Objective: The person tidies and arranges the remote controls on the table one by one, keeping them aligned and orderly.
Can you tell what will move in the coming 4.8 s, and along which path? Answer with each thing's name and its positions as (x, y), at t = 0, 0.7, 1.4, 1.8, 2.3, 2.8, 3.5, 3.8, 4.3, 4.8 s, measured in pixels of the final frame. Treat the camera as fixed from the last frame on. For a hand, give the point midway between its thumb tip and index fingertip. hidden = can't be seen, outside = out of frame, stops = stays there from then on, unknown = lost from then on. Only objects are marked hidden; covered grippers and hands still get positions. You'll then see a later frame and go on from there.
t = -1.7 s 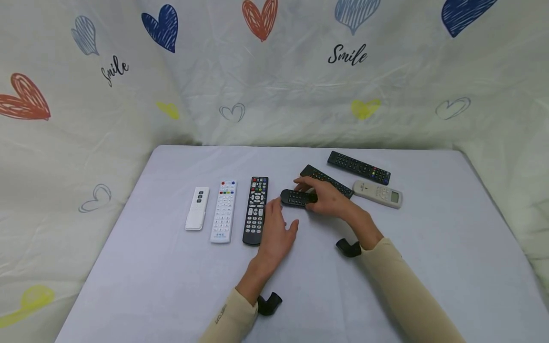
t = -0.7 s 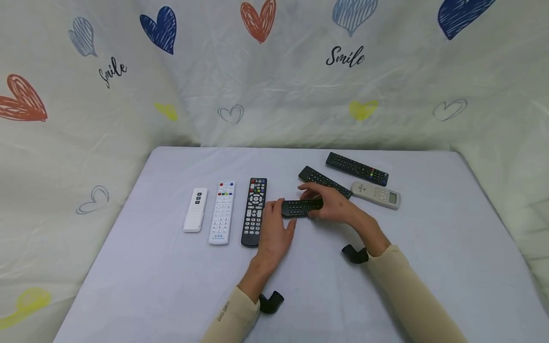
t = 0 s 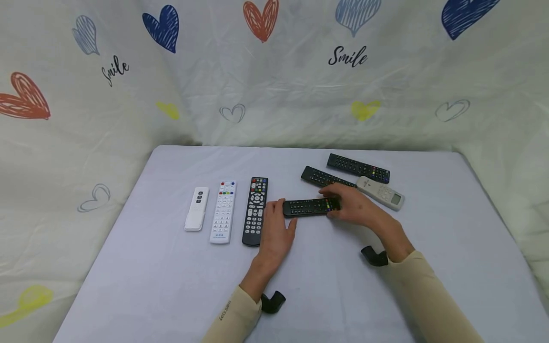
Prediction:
small black remote with rounded ends: (311, 207) (311, 207) (314, 206) (315, 206) (313, 204) (308, 204) (301, 205) (298, 205) (294, 207) (290, 207)
left hand: (298, 209) (298, 211) (303, 214) (310, 216) (312, 218) (310, 220) (306, 223) (303, 223) (300, 224) (298, 225)
right hand: (331, 204) (340, 206) (342, 200) (338, 190) (335, 186) (328, 184) (317, 183) (314, 183) (306, 185) (299, 187)

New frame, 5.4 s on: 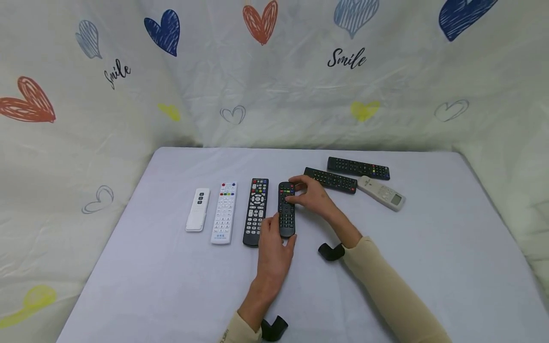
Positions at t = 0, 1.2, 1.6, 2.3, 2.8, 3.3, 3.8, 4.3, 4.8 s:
left hand: (295, 226) (295, 226) (294, 226) (300, 215) (310, 209) (315, 202) (321, 198) (325, 191) (325, 188)
right hand: (295, 191) (295, 191) (295, 192) (309, 184) (324, 182) (335, 181) (346, 181) (355, 183) (360, 185)

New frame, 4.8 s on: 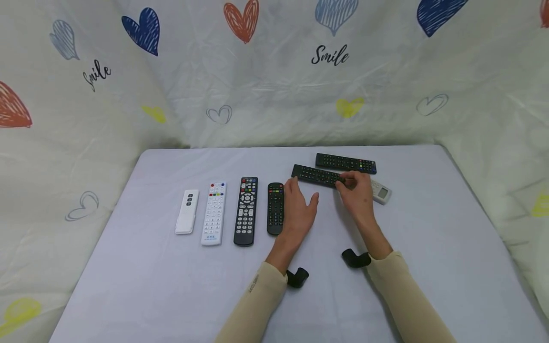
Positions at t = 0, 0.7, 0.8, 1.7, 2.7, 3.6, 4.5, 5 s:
black rectangular remote: (318, 176) (320, 177) (321, 177) (326, 179) (330, 183) (332, 185) (332, 189) (328, 191)
left hand: (314, 185) (311, 179) (310, 178) (314, 181) (318, 187) (329, 198) (333, 204) (332, 207)
right hand: (347, 180) (350, 182) (350, 182) (354, 178) (354, 176) (355, 170) (350, 172) (345, 172)

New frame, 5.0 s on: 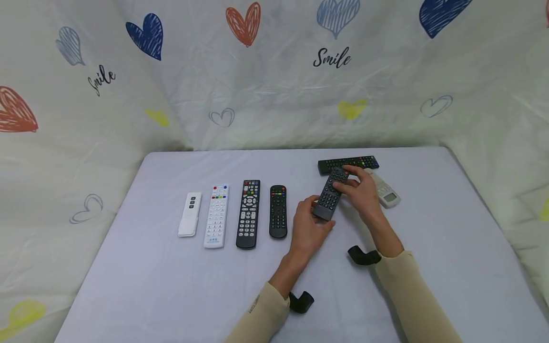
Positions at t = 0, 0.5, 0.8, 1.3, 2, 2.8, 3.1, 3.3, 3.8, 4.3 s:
black rectangular remote: (330, 193) (327, 196) (326, 198) (320, 200) (316, 204) (310, 207) stops
left hand: (335, 210) (334, 212) (334, 213) (330, 216) (327, 219) (321, 220) stops
right hand: (347, 174) (343, 176) (339, 178) (332, 179) (324, 183) (317, 186) (315, 189) (315, 189) (315, 192) (320, 187)

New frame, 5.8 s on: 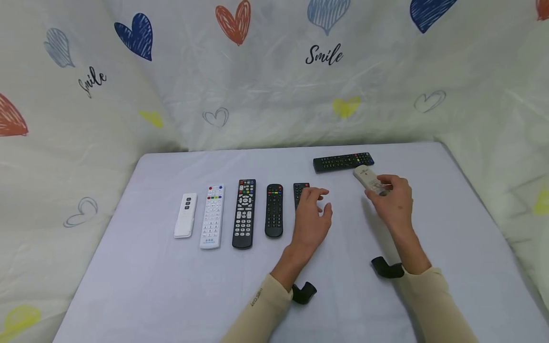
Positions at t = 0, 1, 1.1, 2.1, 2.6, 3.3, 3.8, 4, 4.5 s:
off-white remote with display: (373, 184) (370, 188) (368, 187) (368, 194) (367, 192) (368, 193) stops
left hand: (337, 199) (349, 198) (350, 196) (355, 192) (356, 195) (356, 194) (361, 202) (363, 204) (366, 207)
right hand: (382, 184) (388, 194) (387, 194) (389, 196) (392, 194) (401, 193) (397, 191) (396, 189) (388, 185)

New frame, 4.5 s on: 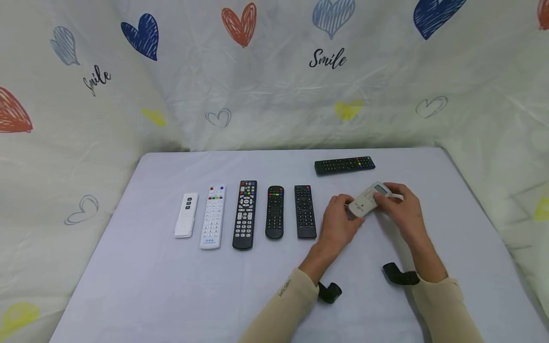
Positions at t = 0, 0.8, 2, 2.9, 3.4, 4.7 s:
off-white remote with display: (369, 200) (362, 203) (353, 207) (344, 209) stops
left hand: (367, 211) (368, 213) (362, 217) (354, 219) stops
right hand: (390, 189) (378, 188) (364, 190) (349, 191) stops

